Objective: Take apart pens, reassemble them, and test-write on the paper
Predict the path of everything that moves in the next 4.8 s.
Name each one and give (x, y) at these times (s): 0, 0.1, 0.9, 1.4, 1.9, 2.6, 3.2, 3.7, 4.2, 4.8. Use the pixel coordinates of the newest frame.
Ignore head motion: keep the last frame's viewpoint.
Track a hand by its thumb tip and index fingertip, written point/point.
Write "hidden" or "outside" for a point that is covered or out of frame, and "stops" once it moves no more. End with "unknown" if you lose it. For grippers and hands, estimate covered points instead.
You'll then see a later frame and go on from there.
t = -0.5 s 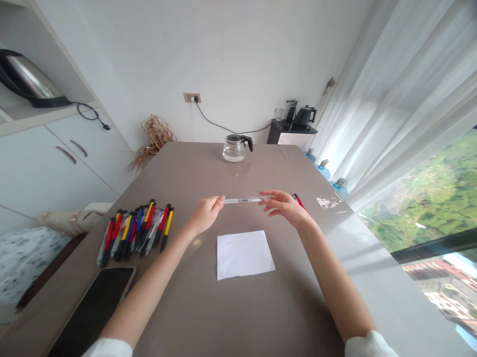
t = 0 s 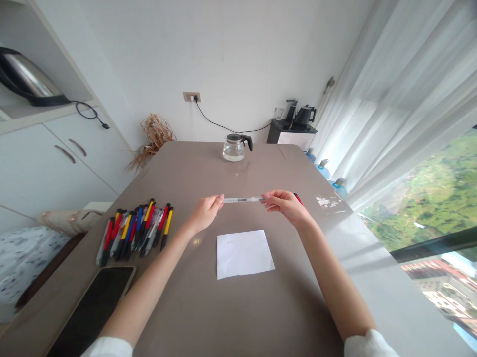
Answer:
clear pen barrel with clip: (254, 199) (254, 199) (254, 199) (255, 200) (256, 201) (258, 203) (262, 204) (267, 210) (270, 216) (270, 216)
left hand: (223, 197)/(218, 211) (223, 197)/(217, 211) (223, 197)/(217, 211) (223, 197)/(218, 211) (222, 197)/(217, 211) (220, 197)/(218, 210) (215, 194)/(213, 207) (217, 195)/(215, 207) (222, 200)/(220, 211) (222, 198)/(225, 197)
right hand: (268, 198)/(264, 198) (268, 200)/(264, 197) (269, 199)/(265, 196) (267, 200)/(265, 197) (267, 201)/(263, 199) (268, 207)/(265, 205) (270, 211)/(270, 210) (272, 216)/(276, 216) (260, 201)/(258, 204) (261, 203)/(258, 207)

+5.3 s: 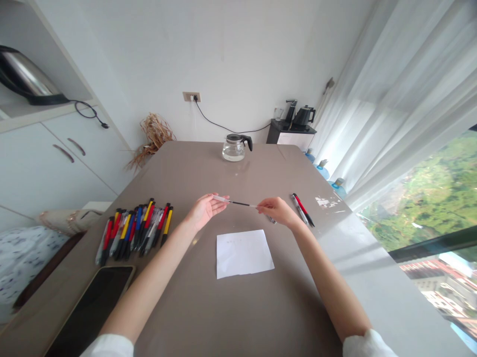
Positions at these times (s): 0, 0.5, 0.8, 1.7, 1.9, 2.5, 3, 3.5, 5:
black ink refill: (244, 204) (244, 205) (249, 202) (254, 209) stops
clear pen tip section: (221, 199) (219, 199) (217, 201) (225, 208) (226, 209) (225, 209) (224, 206) (241, 211) (258, 194)
translucent pen grip sleeve: (221, 199) (219, 199) (217, 201) (225, 208) (226, 209) (225, 209) (224, 206) hidden hidden
left hand: (215, 196)/(220, 196) (213, 195)/(217, 197) (214, 195)/(216, 198) (232, 209)/(226, 206) (234, 212)/(228, 208) (234, 210)/(227, 208) (231, 208)/(231, 206) (244, 218)/(245, 215) (233, 211)/(235, 213)
right hand: (260, 209)/(258, 212) (260, 209)/(259, 213) (264, 206)/(263, 211) (263, 220)/(266, 219) (244, 216)/(248, 217) (247, 218)/(247, 220) (254, 215)/(255, 217) (244, 209)/(247, 223) (266, 198)/(265, 197)

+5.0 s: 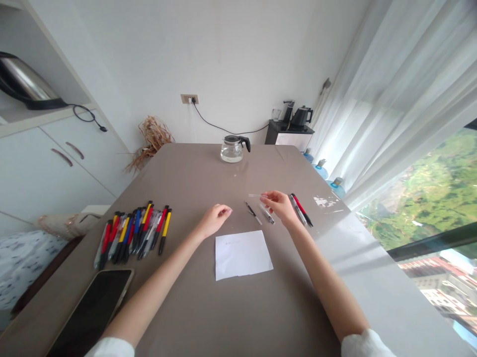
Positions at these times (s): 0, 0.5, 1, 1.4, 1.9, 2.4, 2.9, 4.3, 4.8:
clear pen barrel with clip: (267, 214) (266, 214) (266, 213) (266, 213) (266, 206) (244, 203) (246, 201) (244, 210) (266, 216)
clear pen tip section: (255, 195) (250, 219) (251, 220) stops
small black pen clicker: hidden hidden hidden hidden hidden hidden hidden (250, 210) (239, 211)
left hand: (231, 213)/(233, 214) (231, 215)/(227, 215) (231, 213)/(228, 214) (228, 212)/(228, 213) (227, 212)/(227, 211) (237, 206)/(241, 206) (236, 210)/(239, 209) (240, 213)/(238, 211) (237, 210)/(239, 208)
right hand: (263, 199)/(263, 198) (252, 210)/(255, 215) (254, 208)/(257, 212) (266, 213)/(271, 213) (268, 209)/(271, 210) (252, 204)/(250, 204) (252, 202)/(250, 197) (245, 214)/(238, 213) (263, 209)/(260, 208)

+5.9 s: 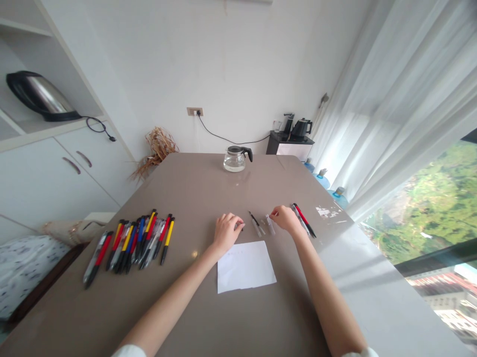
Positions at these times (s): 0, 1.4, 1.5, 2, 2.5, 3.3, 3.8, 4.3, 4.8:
clear pen barrel with clip: (271, 225) (272, 224) (272, 224) (258, 221) (241, 217) (232, 214) (229, 213) (239, 221) (240, 223)
small black pen clicker: (241, 229) (243, 228) (243, 228) (243, 228) (243, 228) (243, 228) (244, 227) (246, 208) (244, 210)
left hand: (244, 225)/(243, 225) (228, 214)/(232, 215) (228, 214)/(232, 215) (241, 219)/(241, 214) (244, 220)/(244, 210) (236, 217)/(237, 206) (234, 215)/(237, 215) (241, 227)/(243, 212) (243, 229)/(245, 217)
right hand: (272, 217)/(273, 218) (269, 220)/(272, 215) (271, 219)/(272, 215) (260, 212)/(260, 209) (262, 210)/(259, 210) (247, 225)/(243, 221) (245, 229)/(245, 226) (249, 211)/(248, 207) (247, 213)/(246, 209)

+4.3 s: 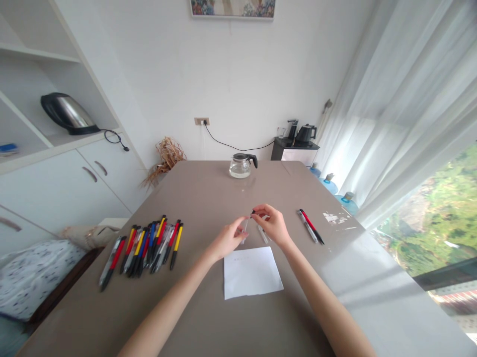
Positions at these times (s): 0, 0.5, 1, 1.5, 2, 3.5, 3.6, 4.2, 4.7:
left hand: (247, 233)/(249, 218) (250, 234)/(252, 223) (250, 234)/(252, 223) (245, 233)/(248, 228) (245, 233)/(248, 229) (252, 236)/(252, 230) stops
right hand: (256, 217)/(254, 213) (253, 218)/(252, 215) (258, 216)/(255, 213) (275, 222)/(272, 226) (275, 229)/(274, 229) (261, 220)/(251, 211) (259, 220)/(250, 212) (252, 218)/(249, 215) (254, 216)/(252, 214)

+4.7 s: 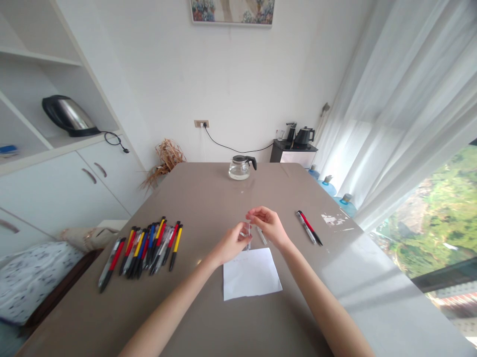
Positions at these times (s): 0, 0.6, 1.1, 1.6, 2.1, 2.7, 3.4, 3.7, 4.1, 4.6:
clear pen barrel with clip: (248, 235) (239, 233) (237, 234) (239, 238) (242, 239) (246, 236) (245, 239) (244, 239) (245, 239) (246, 245)
black ink refill: (262, 230) (262, 230) (261, 228) (268, 227) (267, 217) (256, 212) (247, 224) (247, 224) (248, 225) (251, 230)
small pen spring: hidden hidden hidden hidden hidden hidden hidden hidden (260, 227) (257, 211)
left hand: (252, 236)/(252, 231) (241, 228)/(243, 222) (238, 228)/(241, 219) (241, 228)/(243, 226) (244, 228)/(247, 230) (249, 233)/(252, 232) (249, 232)/(251, 231) (248, 233)/(251, 231) (249, 233)/(251, 232) (252, 237)/(254, 239)
right hand: (253, 217)/(251, 215) (264, 218)/(261, 217) (273, 233)/(269, 232) (276, 235)/(273, 233) (266, 224)/(266, 225) (255, 218)/(251, 221) (266, 220)/(259, 217) (266, 228)/(260, 226) (266, 230)/(262, 227) (263, 213)/(259, 211)

